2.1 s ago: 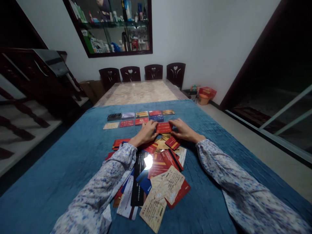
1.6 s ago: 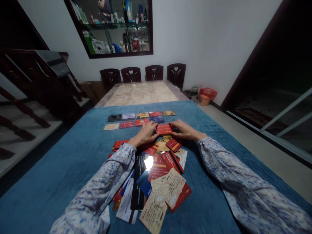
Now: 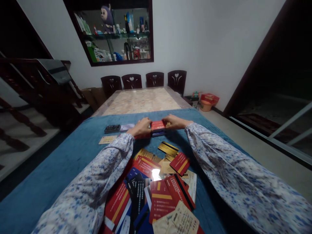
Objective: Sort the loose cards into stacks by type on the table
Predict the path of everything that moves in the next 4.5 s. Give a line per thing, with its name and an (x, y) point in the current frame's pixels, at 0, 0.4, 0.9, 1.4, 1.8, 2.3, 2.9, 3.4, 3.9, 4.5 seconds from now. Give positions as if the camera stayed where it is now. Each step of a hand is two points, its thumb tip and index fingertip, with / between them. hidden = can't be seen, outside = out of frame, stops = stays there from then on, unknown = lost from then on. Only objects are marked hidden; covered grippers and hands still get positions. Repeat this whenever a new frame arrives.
left hand: (152, 130)/(152, 127) (151, 127)/(151, 125) (150, 127)/(151, 126) (150, 127)/(151, 127) (149, 127)/(150, 128) (149, 128)/(152, 128) (149, 128)/(153, 127) (152, 126)/(154, 124) (152, 134)/(158, 129) (159, 146)/(164, 142)
right hand: (165, 128)/(164, 127) (163, 125)/(162, 124) (164, 126)/(162, 124) (163, 127)/(162, 125) (163, 126)/(162, 125) (164, 126)/(161, 126) (163, 125)/(162, 125) (167, 123)/(165, 123) (172, 128)/(171, 129) (174, 140)/(172, 141)

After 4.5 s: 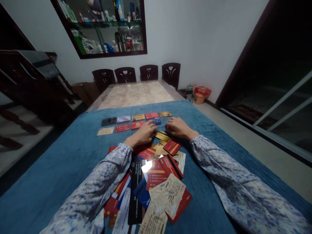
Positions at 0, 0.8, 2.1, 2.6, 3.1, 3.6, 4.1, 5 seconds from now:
gold card with black stripe: (163, 136) (162, 136) (161, 134) (160, 132) (159, 131) stops
right hand: (167, 129)/(166, 130) (162, 141)/(165, 137) (167, 134)/(164, 135) (167, 130)/(165, 132) (169, 132)/(165, 131) (168, 131)/(165, 131) (165, 127)/(164, 126) (161, 130)/(160, 128)

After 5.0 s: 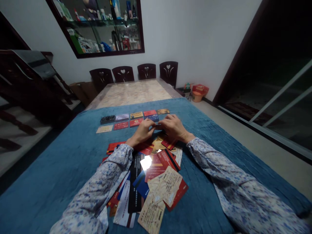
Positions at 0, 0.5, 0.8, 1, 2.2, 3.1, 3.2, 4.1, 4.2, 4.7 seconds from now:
gold card with black stripe: (157, 125) (157, 128) (157, 128) (157, 128) (157, 126) (161, 123) (162, 122) (163, 111) stops
left hand: (154, 127)/(156, 129) (149, 130)/(153, 129) (149, 129)/(153, 125) (149, 129)/(153, 126) (151, 132)/(154, 122) (154, 129)/(155, 124) (155, 127)/(156, 123) (159, 115)/(158, 113) stops
right hand: (159, 126)/(157, 125) (164, 126)/(161, 125) (165, 126)/(161, 124) (165, 127)/(161, 124) (164, 131)/(160, 122) (167, 128)/(164, 122) (168, 126)/(165, 121) (169, 114)/(167, 111) stops

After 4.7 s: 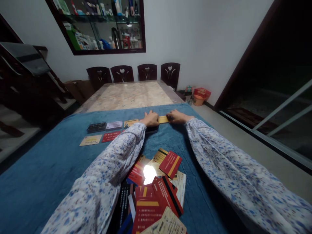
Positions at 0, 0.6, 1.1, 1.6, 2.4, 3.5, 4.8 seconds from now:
dark red card with gold stripe: (170, 164) (170, 164) (170, 164) (170, 164) (170, 164) (172, 162) (166, 155)
left hand: (157, 124)/(157, 123) (157, 124)/(157, 123) (158, 123)/(158, 123) (160, 124)/(159, 124) (158, 142)/(159, 145) (171, 166)/(165, 167) (161, 162)/(158, 159)
right hand: (170, 122)/(168, 121) (170, 121)/(167, 121) (170, 121)/(166, 120) (170, 121)/(167, 117) (174, 135)/(171, 137) (174, 159)/(167, 158) (176, 159)/(167, 154)

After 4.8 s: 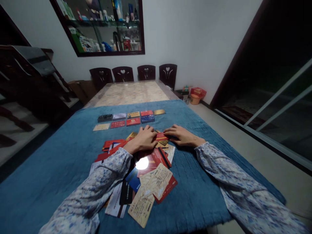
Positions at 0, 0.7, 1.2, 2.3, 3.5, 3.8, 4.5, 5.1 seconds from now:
dark red card with gold stripe: (161, 137) (161, 135) (159, 133) (158, 129) (157, 128) (155, 129) (141, 130) (124, 126)
left hand: (157, 141)/(155, 140) (157, 137)/(157, 139) (152, 131)/(153, 137) (149, 132)/(153, 127) (148, 132)/(153, 124) (146, 134)/(151, 126) (133, 135)/(138, 127) (117, 132)/(121, 126)
right hand: (169, 140)/(162, 137) (167, 136)/(162, 135) (166, 130)/(163, 131) (164, 133)/(160, 126) (162, 133)/(160, 124) (161, 134)/(158, 125) (148, 134)/(145, 125) (131, 130)/(130, 126)

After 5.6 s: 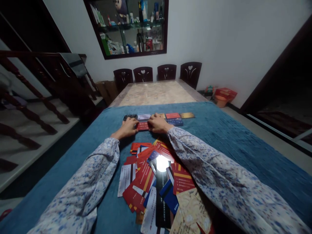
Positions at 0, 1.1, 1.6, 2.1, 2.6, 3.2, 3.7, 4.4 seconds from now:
left hand: (137, 131)/(140, 125) (137, 130)/(139, 128) (137, 129)/(140, 126) (139, 127)/(141, 128) (149, 127)/(151, 129) (166, 133)/(168, 135) (179, 141)/(185, 139) (183, 144)/(186, 143)
right hand: (150, 130)/(149, 126) (149, 127)/(149, 126) (149, 127)/(149, 126) (150, 126)/(148, 123) (159, 124)/(156, 123) (179, 129)/(177, 131) (192, 141)/(191, 139) (192, 148)/(191, 144)

